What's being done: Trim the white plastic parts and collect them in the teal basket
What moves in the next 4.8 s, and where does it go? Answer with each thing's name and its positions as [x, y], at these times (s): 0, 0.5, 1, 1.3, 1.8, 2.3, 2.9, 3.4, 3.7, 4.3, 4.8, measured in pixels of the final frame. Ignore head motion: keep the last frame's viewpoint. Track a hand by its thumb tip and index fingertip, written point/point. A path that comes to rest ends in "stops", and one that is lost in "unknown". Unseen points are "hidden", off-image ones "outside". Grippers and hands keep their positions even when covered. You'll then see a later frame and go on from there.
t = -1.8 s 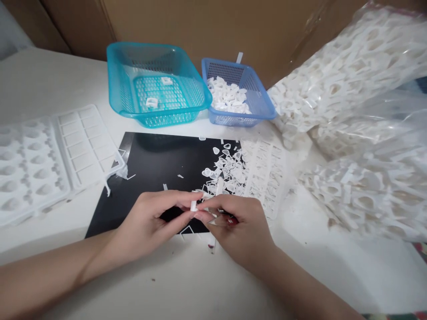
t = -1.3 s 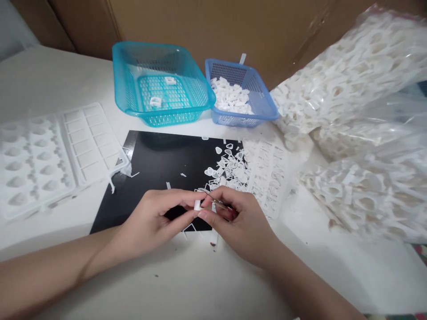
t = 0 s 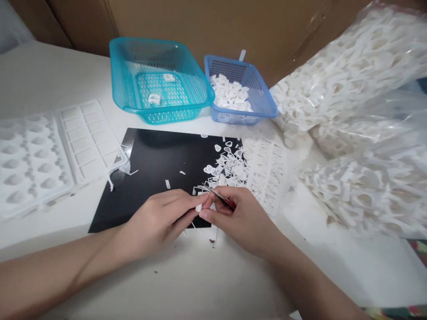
white square plastic part: [199, 208] [205, 204] [205, 202] [201, 198] [200, 197] stops
red-handled thread snips: [220, 197] [221, 197] [220, 197] [228, 189] [251, 176] [250, 177] [266, 186] [268, 193] [268, 195] [269, 195] [265, 191]
left hand: [195, 210]/[213, 200] [195, 219]/[215, 208] [195, 218]/[217, 206] [192, 206]/[208, 194] [190, 204]/[200, 192] stops
right hand: [201, 211]/[209, 216] [204, 216]/[219, 218] [204, 215]/[209, 219] [207, 201]/[215, 207] [226, 173]/[230, 189] [227, 193]/[230, 193] [261, 219]/[264, 222] [243, 228]/[248, 226] [242, 232]/[243, 226] [249, 234]/[243, 230] [246, 212]/[242, 215]

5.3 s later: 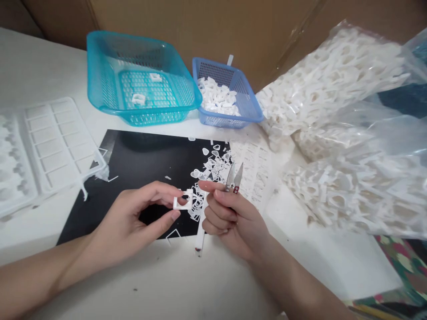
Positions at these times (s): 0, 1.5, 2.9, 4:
white square plastic part: [183, 202] [171, 213] [170, 257] [170, 257]
red-handled thread snips: [233, 183] [215, 187] [192, 214] [191, 215]
left hand: [174, 211]/[183, 198] [167, 205]/[172, 207] [180, 231]/[167, 230] [180, 226]/[169, 232]
right hand: [213, 193]/[202, 185] [213, 200]/[216, 208] [181, 212]/[193, 231] [179, 211]/[189, 227]

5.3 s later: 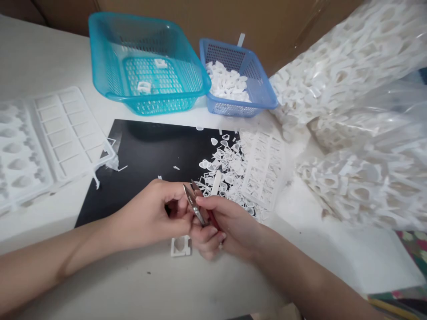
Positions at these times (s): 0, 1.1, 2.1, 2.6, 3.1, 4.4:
red-handled thread snips: [199, 206] [207, 199] [208, 198] [234, 187] [230, 287] [197, 301]
left hand: [185, 217]/[178, 220] [192, 212]/[195, 218] unknown
right hand: [193, 202]/[201, 220] [201, 188]/[214, 216] [199, 188]/[216, 215] [239, 169]/[228, 183] [193, 284]/[228, 263] [194, 260]/[203, 273]

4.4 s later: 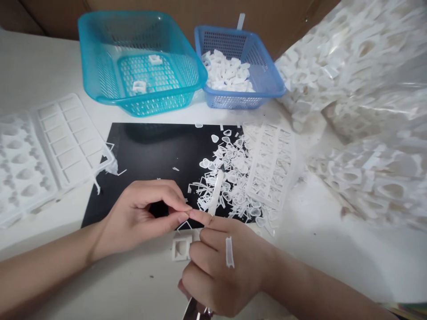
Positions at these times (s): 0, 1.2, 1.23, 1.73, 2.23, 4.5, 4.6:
red-handled thread snips: [197, 310] [191, 312] [192, 311] [193, 313] [191, 313] hidden [300, 211]
left hand: [186, 212]/[189, 217] [181, 307]/[222, 259] [181, 302]/[221, 247] [182, 297]/[215, 268] [187, 224]/[199, 164] [171, 205]/[162, 195] [183, 211]/[183, 198]
right hand: [195, 266]/[205, 279] [188, 273]/[195, 279] [188, 272]/[195, 279] [187, 271]/[192, 277] [188, 264]/[196, 272] unknown

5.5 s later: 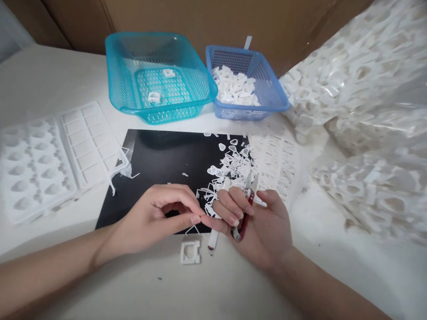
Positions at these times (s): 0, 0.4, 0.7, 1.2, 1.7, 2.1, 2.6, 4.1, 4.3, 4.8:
red-handled thread snips: [245, 208] [245, 209] [243, 210] [249, 207] [212, 309] [213, 298] hidden hidden hidden hidden
left hand: [200, 216]/[204, 221] [196, 208]/[198, 215] [197, 213]/[195, 225] [193, 217]/[191, 226] [202, 215]/[204, 214] [196, 215]/[199, 216] [198, 217]/[204, 219] [202, 229]/[190, 243] [205, 228]/[193, 243] [201, 217]/[195, 237]
right hand: [258, 188]/[256, 215] [260, 189]/[257, 215] [254, 190]/[253, 217] [264, 197]/[261, 221] [203, 270]/[212, 278] [206, 264]/[215, 278] [208, 268]/[221, 286] [204, 279]/[214, 294] [206, 276]/[215, 293] [203, 275]/[212, 290]

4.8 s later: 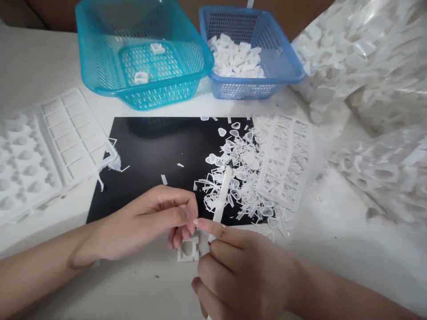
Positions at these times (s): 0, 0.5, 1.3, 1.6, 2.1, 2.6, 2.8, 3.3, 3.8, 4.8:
white square plastic part: [187, 249] [187, 249] [187, 249] [187, 249] [187, 249] [187, 249] [187, 249] [192, 212] [196, 213] [200, 204]
red-handled thread snips: hidden hidden hidden hidden [209, 314] [226, 311] [255, 221] [239, 225] [236, 225] [235, 225]
left hand: [197, 213]/[189, 235] [194, 222]/[182, 236] [203, 213]/[188, 228] [201, 224]/[190, 237] [199, 220]/[188, 235] [197, 220]/[189, 231] [187, 270]/[194, 238] [191, 222]/[193, 208] [194, 226]/[204, 205] [186, 205]/[203, 196]
right hand: [201, 275]/[212, 290] [200, 279]/[212, 291] [201, 274]/[216, 290] [199, 278]/[218, 292] [197, 279]/[214, 291] [207, 261]/[225, 281] [229, 205]/[247, 227] [212, 214]/[211, 213] [209, 215]/[211, 220] [209, 215]/[218, 228]

